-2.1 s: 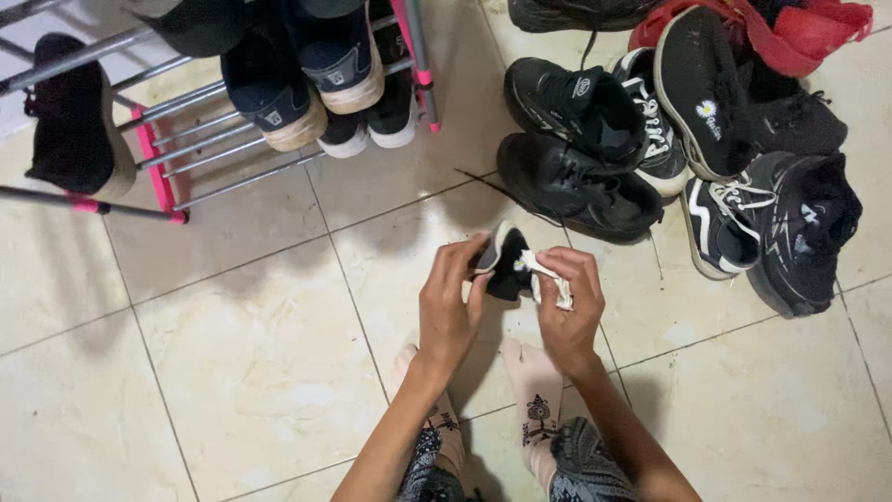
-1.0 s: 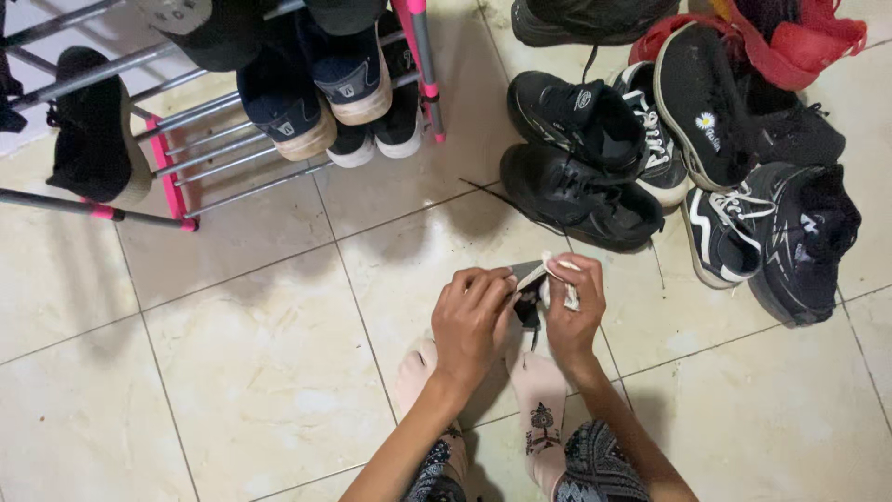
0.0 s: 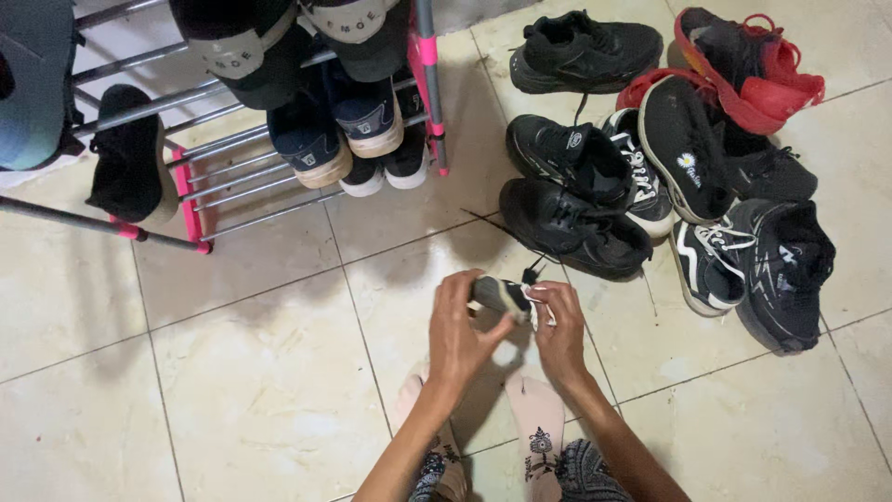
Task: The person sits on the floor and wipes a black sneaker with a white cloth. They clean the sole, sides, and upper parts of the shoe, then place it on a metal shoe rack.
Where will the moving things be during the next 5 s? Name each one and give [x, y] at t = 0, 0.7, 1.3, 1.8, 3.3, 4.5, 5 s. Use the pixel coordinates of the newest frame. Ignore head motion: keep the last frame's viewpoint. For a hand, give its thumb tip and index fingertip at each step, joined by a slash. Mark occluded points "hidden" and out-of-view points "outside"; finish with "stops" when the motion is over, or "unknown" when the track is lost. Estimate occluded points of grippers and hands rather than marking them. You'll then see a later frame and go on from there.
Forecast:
black sneaker with daisy logo: [503, 297] [493, 301] [508, 313] [477, 295] [458, 296] [483, 298] [474, 309]
white cloth: [537, 304] [533, 298] [540, 298] [521, 314] [490, 307] [521, 297] [505, 300]
left hand: [512, 314]/[482, 270] [482, 314]/[482, 268] [491, 315]/[501, 293] [480, 310]/[487, 277] [475, 312]/[468, 274] [477, 309]/[472, 277] [465, 309]/[473, 288]
right hand: [537, 302]/[530, 293] [532, 292]/[531, 282] [540, 293]/[538, 286] [508, 310]/[504, 303] [487, 302]/[481, 291] [510, 299]/[511, 291] [508, 297]/[499, 289]

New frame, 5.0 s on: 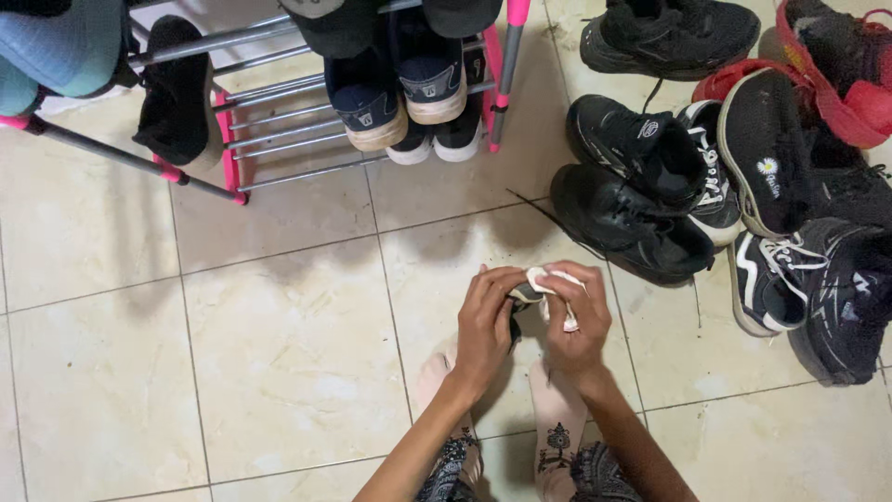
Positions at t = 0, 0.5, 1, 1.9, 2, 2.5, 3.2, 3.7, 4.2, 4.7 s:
black sneaker with daisy logo: [520, 298] [523, 296] [518, 292] [507, 298] [507, 300] [501, 293] [504, 292] [509, 294] [510, 300] [526, 315]
white cloth: [556, 294] [569, 287] [564, 288] [555, 301] [562, 302] [563, 313] [538, 306] [525, 322] [531, 306] [560, 302]
left hand: [510, 297]/[522, 277] [501, 300]/[513, 283] [508, 315]/[506, 269] [521, 306]/[509, 281] [518, 305]/[505, 276] [509, 298]/[492, 270] [519, 316]/[512, 273] [500, 316]/[509, 284] [497, 317]/[506, 283] [504, 323]/[521, 306]
right hand: [558, 291]/[551, 282] [559, 278]/[554, 270] [559, 289]/[552, 278] [548, 294]/[542, 285] [553, 290]/[548, 283] [562, 300]/[556, 295] [531, 289]/[525, 282] [514, 315]/[507, 298] [529, 303]/[523, 293] [556, 285]/[548, 273]

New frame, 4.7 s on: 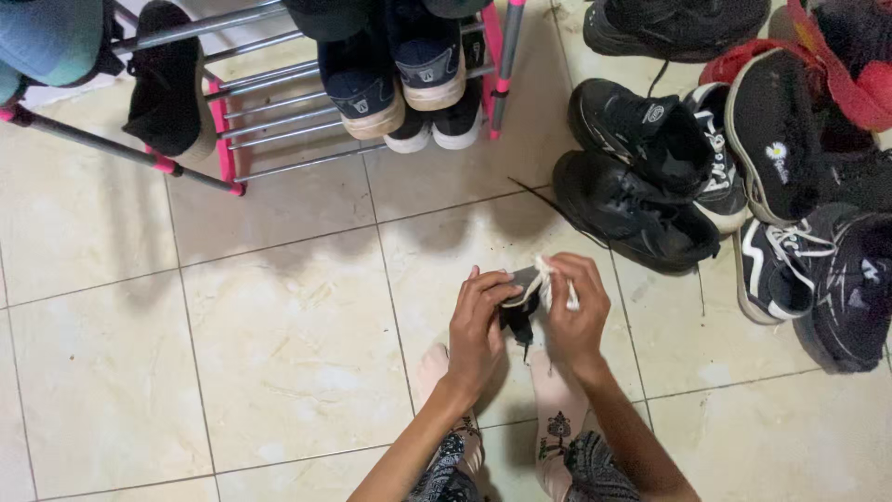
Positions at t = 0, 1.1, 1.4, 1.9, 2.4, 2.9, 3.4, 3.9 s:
black sneaker with daisy logo: [520, 298] [488, 294] [496, 295] [495, 289] [504, 289] [510, 289] [521, 288] [507, 312]
white cloth: [555, 284] [545, 295] [535, 306] [522, 300] [538, 301] [519, 319] [605, 283] [550, 309]
left hand: [497, 307]/[514, 290] [482, 327]/[483, 283] [493, 324]/[491, 290] [508, 324]/[497, 284] [519, 318]/[499, 281] [509, 320]/[513, 277] [520, 315]/[526, 286] [478, 310]/[477, 279]
right hand: [551, 267]/[542, 254] [535, 294]/[536, 283] [532, 295]/[522, 288] [511, 317]/[506, 301] [522, 305]/[519, 297] [508, 316]/[503, 309] [580, 271]/[581, 263] [532, 305]/[529, 298]

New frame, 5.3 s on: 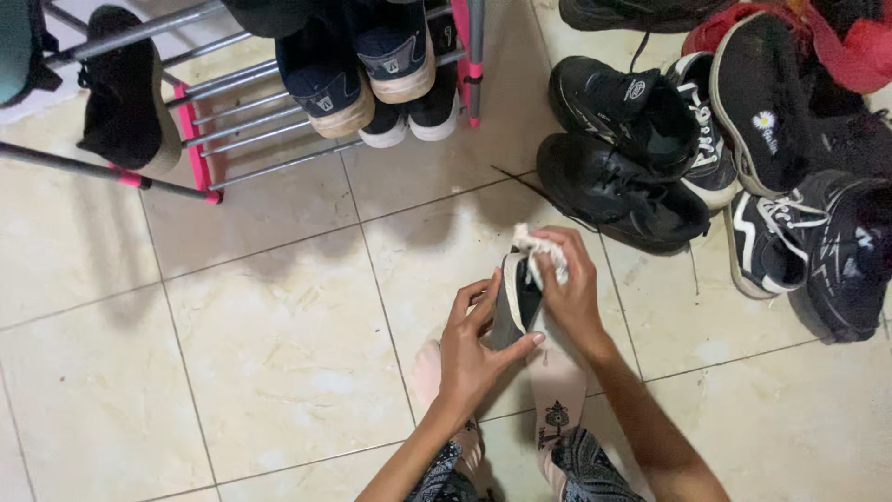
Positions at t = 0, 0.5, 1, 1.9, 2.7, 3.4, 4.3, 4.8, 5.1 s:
black sneaker with daisy logo: [514, 297] [515, 295] [506, 295] [513, 305] [501, 290] [514, 289] [519, 297] [520, 300] [506, 279]
white cloth: [542, 254] [560, 238] [525, 266] [535, 260] [554, 265] [517, 292] [561, 270] [568, 274] [592, 280]
left hand: [543, 336]/[499, 269] [540, 337]/[502, 268] [527, 331]/[490, 266] [534, 336]/[503, 280] [491, 334]/[460, 281] [473, 341]/[471, 286] [486, 338]/[503, 289] [471, 345]/[502, 303] [457, 322]/[448, 275]
right hand: [539, 256]/[532, 240] [551, 242]/[561, 227] [527, 285]/[522, 255] [552, 269]/[531, 265] [542, 277]/[536, 264] [522, 300]/[512, 289] [569, 278]/[552, 267] [581, 272]/[563, 263] [606, 272]/[609, 260]

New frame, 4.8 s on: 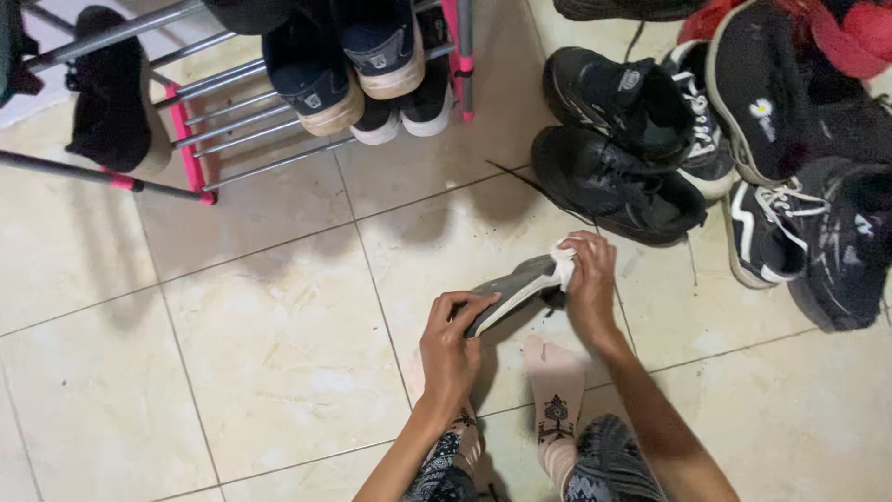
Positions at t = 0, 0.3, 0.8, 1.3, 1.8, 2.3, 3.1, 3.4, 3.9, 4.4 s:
black sneaker with daisy logo: [513, 291] [500, 272] [497, 274] [508, 271] [506, 268] [500, 255] [498, 293] [519, 288] [501, 303] [505, 295]
white cloth: [562, 265] [587, 270] [593, 259] [565, 261] [520, 294] [606, 248] [577, 248] [603, 289] [545, 316] [537, 314]
left hand: [466, 339]/[495, 295] [452, 316]/[441, 270] [475, 329]/[437, 286] [485, 316]/[458, 294] [475, 317]/[451, 295] [481, 291]/[455, 260] [514, 290]/[509, 282] [520, 294]/[518, 285] [501, 325]/[491, 324] [494, 333]/[488, 333]
right hand: [575, 262]/[557, 254] [600, 262]/[603, 250] [573, 268]/[579, 252] [546, 279]/[553, 263] [517, 296]/[513, 280] [597, 243]/[601, 228] [575, 269]/[564, 251] [601, 294]/[598, 273] [551, 333]/[534, 324] [542, 320]/[526, 315]

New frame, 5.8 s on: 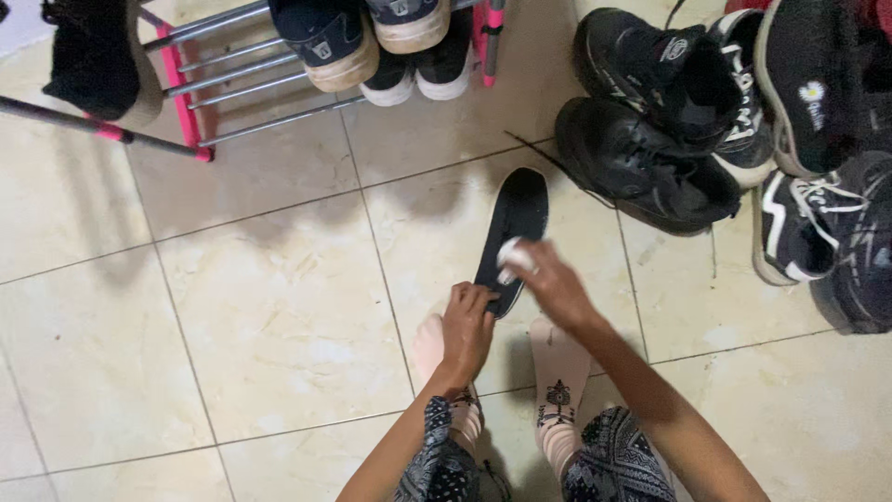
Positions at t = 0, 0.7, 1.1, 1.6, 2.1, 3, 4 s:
black sneaker with daisy logo: [513, 241] [521, 253] [527, 246] [529, 242] [524, 251] [527, 253] [533, 254]
white cloth: [514, 258] [519, 222] [532, 208] [533, 198] [535, 213] [541, 262] [544, 265]
left hand: [490, 313]/[495, 295] [504, 325]/[503, 306] [513, 324]/[516, 307] [516, 320]/[518, 304] [511, 327]/[511, 310] [511, 328]/[510, 313] [493, 297]/[483, 299]
right hand: [519, 260]/[516, 243] [533, 242]/[518, 230] [548, 228]/[529, 216] [546, 225]/[528, 207] [543, 221]/[528, 212] [552, 273]/[537, 262] [536, 271]/[538, 262]

